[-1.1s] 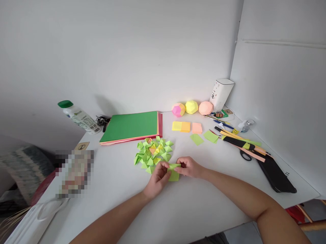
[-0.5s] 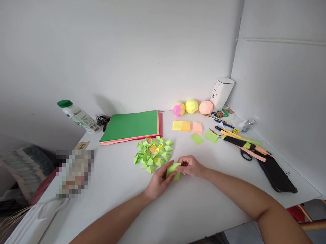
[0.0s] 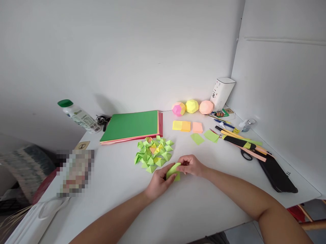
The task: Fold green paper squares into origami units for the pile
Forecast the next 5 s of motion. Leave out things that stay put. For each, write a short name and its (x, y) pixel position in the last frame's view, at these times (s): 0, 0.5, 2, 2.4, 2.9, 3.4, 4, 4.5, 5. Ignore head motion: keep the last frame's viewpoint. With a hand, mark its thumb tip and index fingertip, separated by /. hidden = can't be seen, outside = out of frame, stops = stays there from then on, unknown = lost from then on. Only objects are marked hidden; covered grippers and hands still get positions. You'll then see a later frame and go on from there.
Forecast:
left hand: (175, 174)/(176, 164) (175, 173)/(180, 172) (175, 174)/(177, 180) (175, 172)/(177, 175) (174, 169)/(176, 169) (172, 168)/(174, 172) (171, 167)/(175, 172) (172, 168)/(171, 168) (172, 167)/(170, 171)
right hand: (178, 170)/(180, 169) (178, 170)/(180, 165) (179, 167)/(180, 167) (179, 165)/(175, 164) (177, 168)/(175, 169) stops

